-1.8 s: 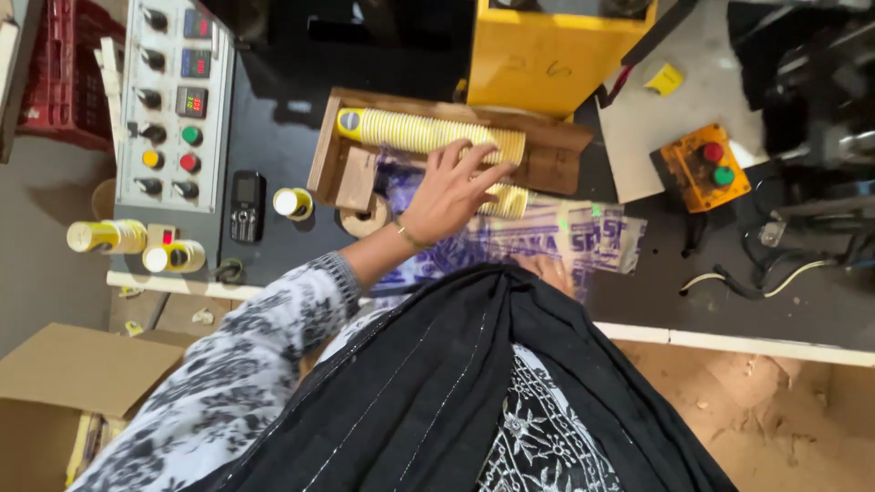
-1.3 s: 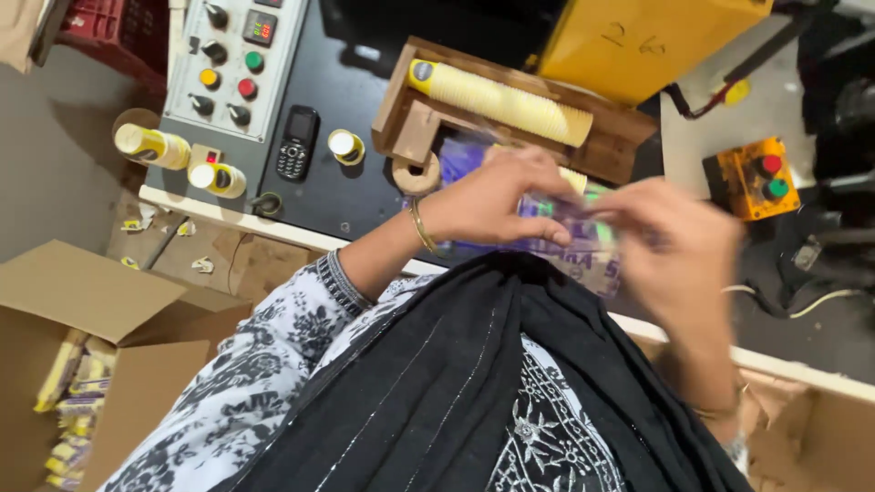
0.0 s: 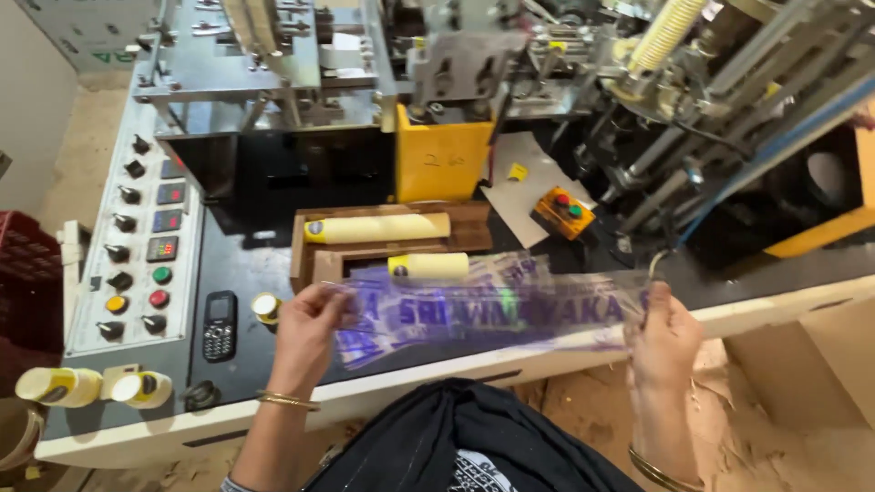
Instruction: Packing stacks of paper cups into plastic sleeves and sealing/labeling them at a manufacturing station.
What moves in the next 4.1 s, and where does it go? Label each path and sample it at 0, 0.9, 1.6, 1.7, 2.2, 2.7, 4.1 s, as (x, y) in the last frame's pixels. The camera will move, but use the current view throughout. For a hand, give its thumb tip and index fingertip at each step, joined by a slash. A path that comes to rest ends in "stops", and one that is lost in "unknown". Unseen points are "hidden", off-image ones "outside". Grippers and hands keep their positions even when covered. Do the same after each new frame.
long stack of yellow paper cups: (377, 228) (377, 228) (377, 228) (377, 228) (377, 228) (377, 228) (362, 276)
clear plastic sleeve with purple print: (492, 313) (702, 469) (605, 464) (608, 464) (559, 409) (592, 386) (470, 306)
left hand: (342, 291)/(351, 296) (619, 439)/(593, 430) (618, 468)/(629, 454) (627, 461)/(629, 452) (562, 395)/(552, 396) (437, 360)/(433, 354) (350, 182)/(366, 163)
right hand: (662, 296)/(642, 318) (650, 459)/(652, 427) (635, 451)/(635, 441) (636, 454)/(635, 439) (604, 420)/(605, 415) (583, 328)/(577, 328) (460, 282)/(447, 285)

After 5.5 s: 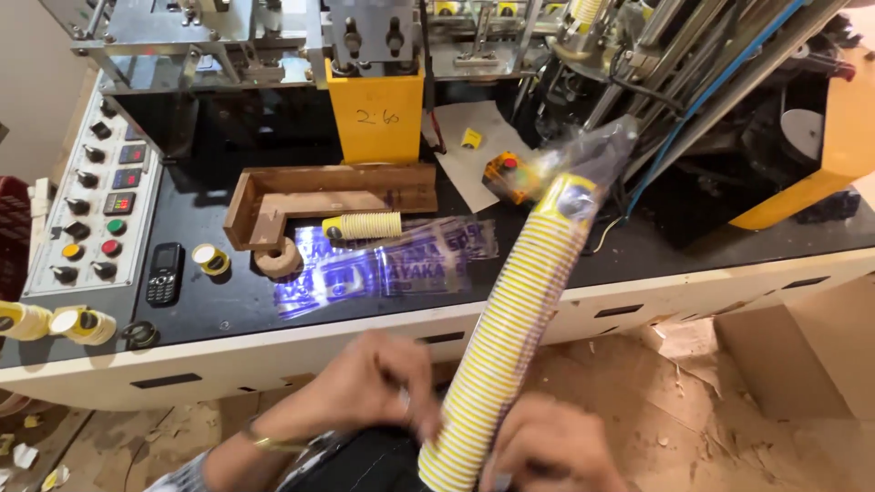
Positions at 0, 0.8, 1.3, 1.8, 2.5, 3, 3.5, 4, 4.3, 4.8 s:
long stack of yellow paper cups: (513, 328) (493, 356) (486, 361) (474, 344) (529, 350) (551, 424) (475, 427) (310, 426) (201, 455) outside
clear plastic sleeve with purple print: (547, 246) (507, 357) (510, 361) (478, 340) (541, 358) (554, 427) (476, 428) (315, 430) (205, 451) outside
left hand: (432, 428)/(426, 416) (488, 333)/(498, 330) (488, 340)/(499, 329) (465, 298)/(467, 324) (534, 376)/(542, 360) (543, 419)/(560, 416) (477, 416)/(478, 411) (301, 431)/(300, 395) (199, 468)/(183, 448) outside
right hand: (517, 449)/(515, 451) (523, 353)/(520, 350) (530, 344)/(532, 342) (520, 354)/(515, 351) (530, 360)/(539, 354) (554, 417)/(564, 411) (480, 440)/(496, 435) (346, 433)/(347, 427) (289, 423)/(286, 418) (348, 363)/(341, 346)

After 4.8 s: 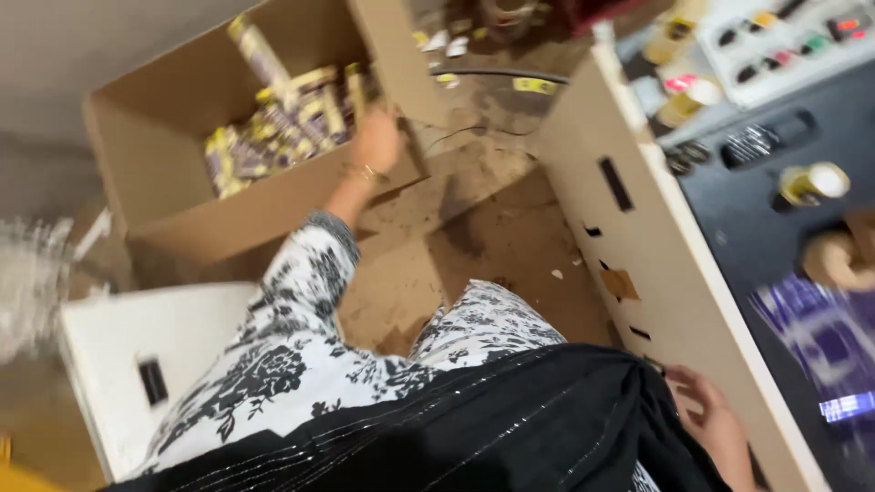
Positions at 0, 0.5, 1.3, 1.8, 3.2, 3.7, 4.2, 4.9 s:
stack of yellow paper cups: (849, 336) (851, 340) (874, 265) stops
wooden measuring tray: outside outside outside (858, 318) (794, 286) stops
left hand: (404, 136)/(389, 123) (806, 311)/(829, 314) (802, 204)/(829, 159) (771, 230)/(822, 192) outside outside unknown
right hand: (666, 395)/(672, 371) (826, 421)/(839, 426) (764, 284)/(826, 291) (734, 279)/(801, 273) outside outside outside outside

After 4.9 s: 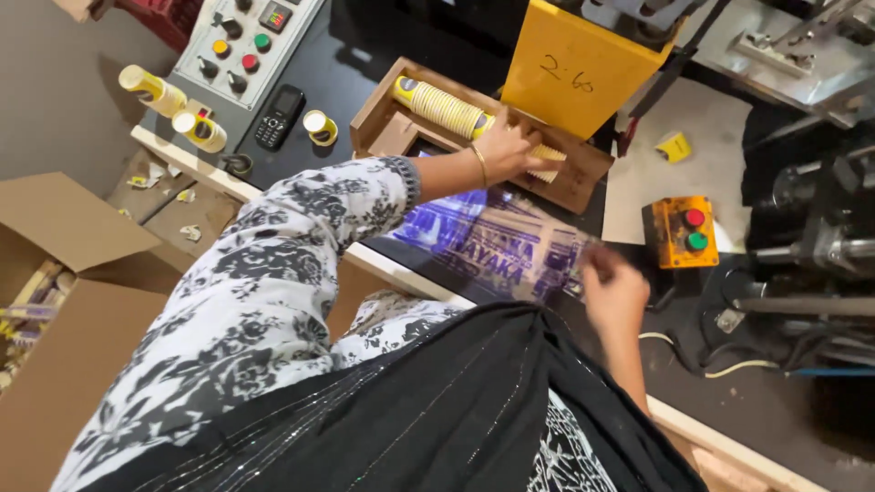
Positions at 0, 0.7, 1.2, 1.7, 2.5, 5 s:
stack of yellow paper cups: (440, 107) (445, 103) (459, 102) (454, 119) stops
clear plastic sleeve with purple print: (479, 246) (479, 246) (479, 246) (479, 246) (497, 225) outside
small bunch of nested yellow paper cups: hidden hidden (564, 215) (436, 179) stops
left hand: (528, 162)/(560, 167) (527, 169)/(540, 139) (515, 175)/(530, 145) (426, 212)/(427, 202) (436, 168)/(432, 167) outside
right hand: (584, 259)/(591, 249) (548, 168)/(552, 165) (573, 236)/(582, 236) (483, 237)/(499, 209) (502, 216)/(527, 192) outside

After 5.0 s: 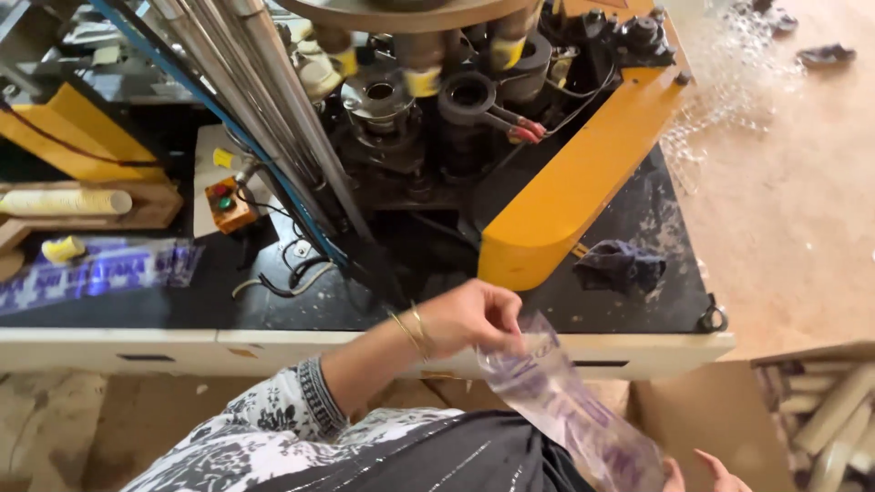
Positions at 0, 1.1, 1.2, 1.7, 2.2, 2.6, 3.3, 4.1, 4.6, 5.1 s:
stack of yellow paper cups: (66, 202) (66, 202) (66, 202) (66, 202) (66, 202) (66, 202) (83, 223) outside outside outside
clear plastic sleeve with purple print: (567, 406) (465, 456) (411, 471) (209, 452) (229, 384) (178, 332) (184, 318) outside (5, 294) outside
left hand: (518, 347)/(501, 334) (450, 450)/(458, 430) (386, 470)/(391, 452) outside (64, 422)/(69, 409) (1, 272)/outside (60, 225)/(66, 218) outside outside outside
right hand: (676, 458)/(702, 455) (465, 434)/(460, 425) (413, 444)/(402, 440) outside (190, 329)/(193, 336) (146, 251)/(151, 257) (171, 237)/(172, 248) outside outside outside

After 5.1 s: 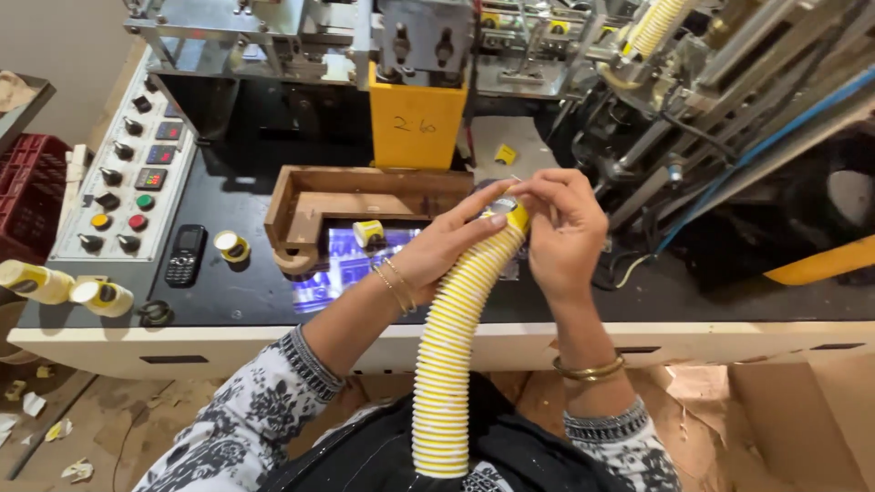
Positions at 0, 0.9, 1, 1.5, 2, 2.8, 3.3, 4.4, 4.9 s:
stack of yellow paper cups: (448, 328) (477, 330) (467, 331) (500, 392) (530, 405) (499, 387) (469, 372) (373, 377) (240, 365)
clear plastic sleeve with purple print: (506, 225) (481, 242) (483, 255) (508, 400) (539, 408) (505, 377) (481, 361) (386, 364) (267, 351)
left hand: (500, 218)/(514, 186) (445, 329)/(429, 326) (421, 400)/(406, 400) (499, 369)/(491, 359) (501, 393)/(527, 386) (488, 383)/(494, 372) (484, 348)/(482, 335) (382, 344)/(384, 337) (280, 365)/(241, 313)
right hand: (524, 195)/(521, 187) (519, 370)/(503, 367) (507, 426)/(486, 425) (523, 409)/(531, 413) (578, 426)/(582, 408) (514, 361)/(518, 361) (482, 366)/(486, 370) (397, 358)/(409, 361) (298, 336)/(308, 347)

